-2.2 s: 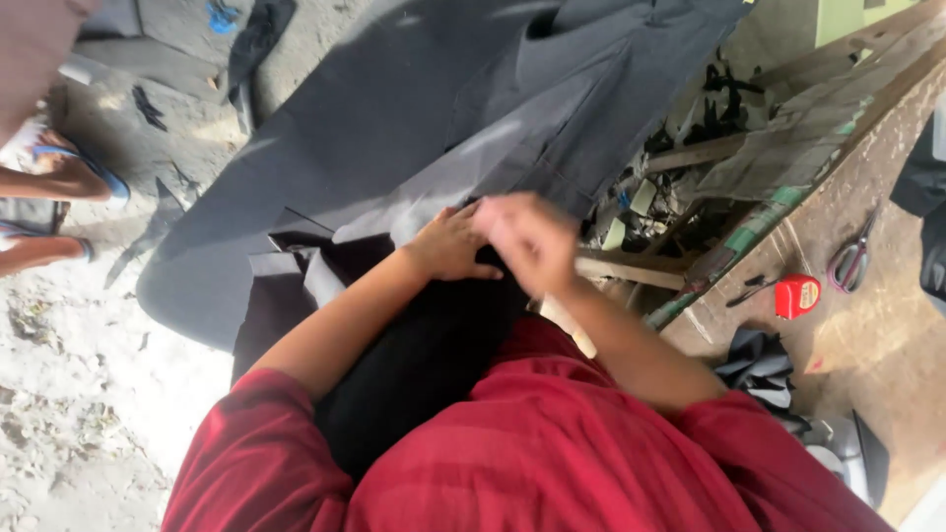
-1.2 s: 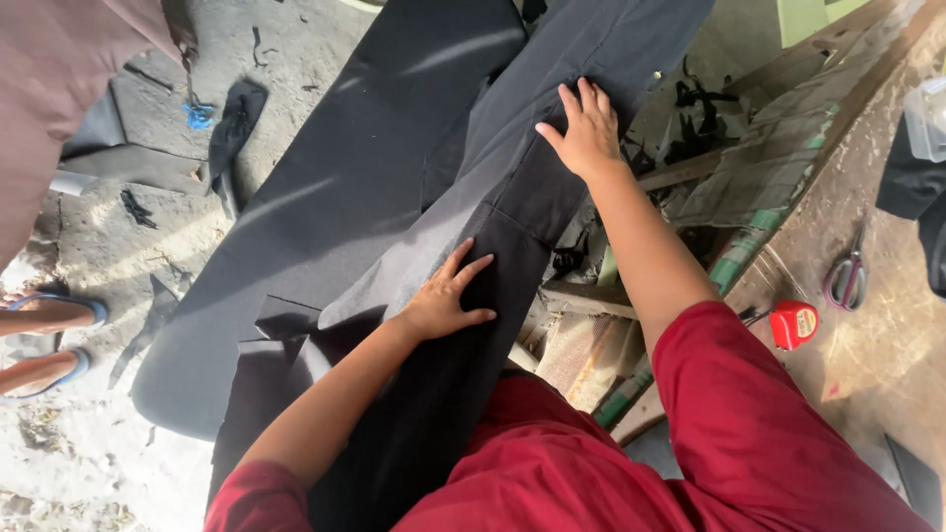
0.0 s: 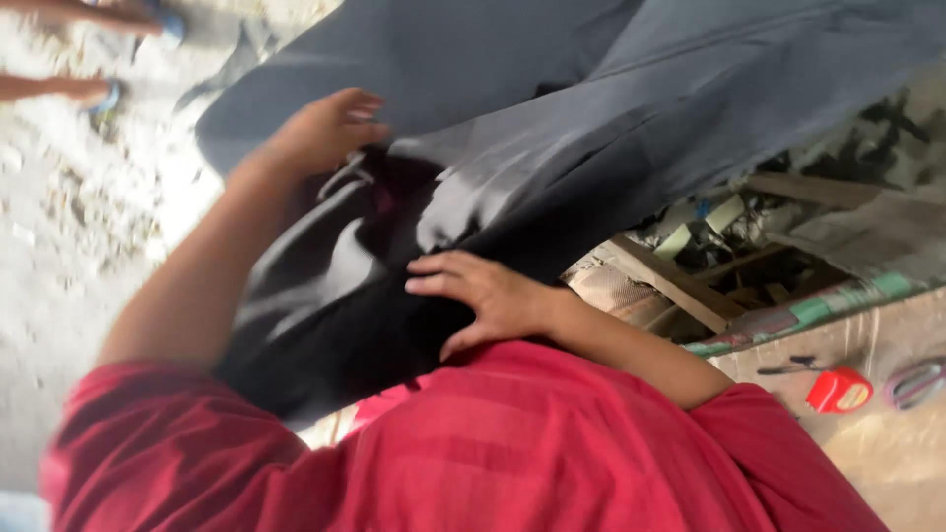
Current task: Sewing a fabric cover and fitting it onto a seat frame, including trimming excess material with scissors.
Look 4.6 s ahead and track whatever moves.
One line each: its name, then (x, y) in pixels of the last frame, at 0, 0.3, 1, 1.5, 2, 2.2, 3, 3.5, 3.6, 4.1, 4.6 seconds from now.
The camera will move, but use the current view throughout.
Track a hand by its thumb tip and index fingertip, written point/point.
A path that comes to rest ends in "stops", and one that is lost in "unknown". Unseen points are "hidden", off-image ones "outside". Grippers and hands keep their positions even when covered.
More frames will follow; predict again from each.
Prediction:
dark grey fabric seat cover: (547, 199) (489, 214) (390, 335) (389, 333) (383, 329) (382, 339) (299, 258) (299, 242) (311, 246) (340, 292) (352, 335)
left hand: (389, 137)/(382, 107) (236, 327)/(248, 303) (179, 413)/(181, 403) (248, 430)/(193, 392) (256, 430)/(239, 417) (237, 467)/(222, 420) (235, 456)/(240, 411) (253, 427)/(232, 353) (260, 429)/(234, 357) (268, 438)/(224, 371) (247, 418)/(216, 375)
right hand: (444, 361)/(408, 285) (437, 355)/(413, 286) (366, 398)/(338, 309) (378, 365)/(339, 286) (391, 380)/(361, 337) (401, 386)/(371, 346) (316, 403)/(272, 322) (330, 403)/(309, 297) (345, 401)/(328, 296) (375, 411)/(372, 304) (362, 381)/(355, 358)

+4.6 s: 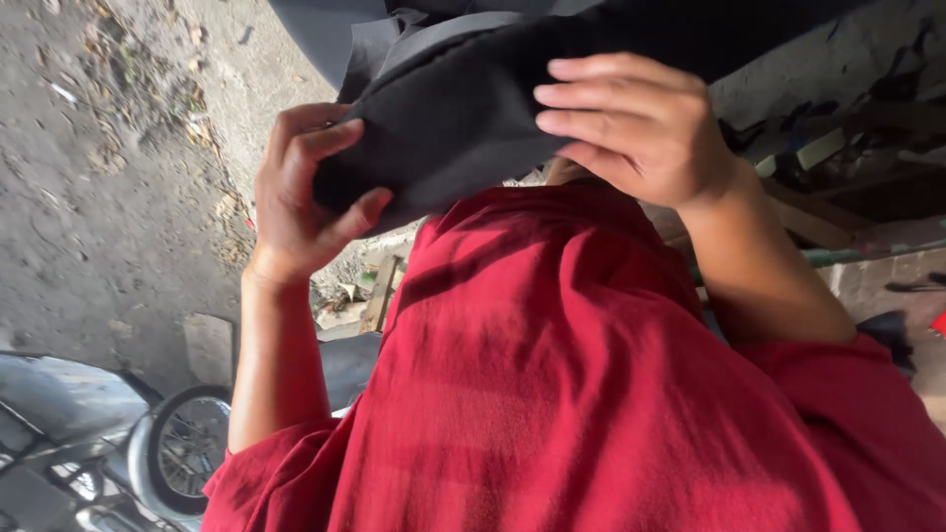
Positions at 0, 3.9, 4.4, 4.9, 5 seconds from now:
dark grey fabric seat cover: (547, 81) outside outside (793, 2) (783, 29)
left hand: (387, 195)/(356, 130) (378, 196)/(345, 120) (407, 201)/(369, 129) (444, 174)/(412, 105) (451, 164)/(414, 97)

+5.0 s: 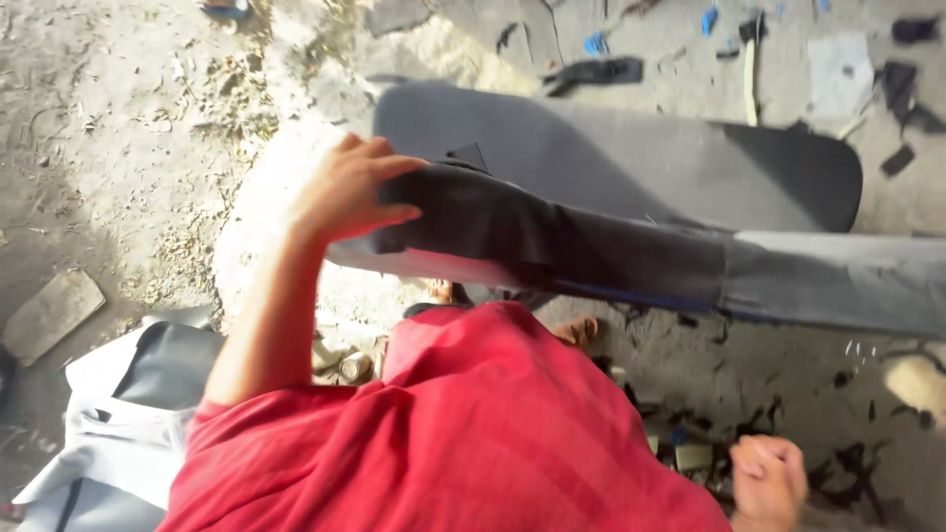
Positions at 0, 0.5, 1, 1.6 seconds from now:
dark grey fabric seat cover: (628, 259) (503, 220) (455, 202) (456, 194)
right hand: (755, 452)/(774, 464) (497, 278)/(502, 271) (408, 220)/(406, 215) (412, 224)/(413, 224)

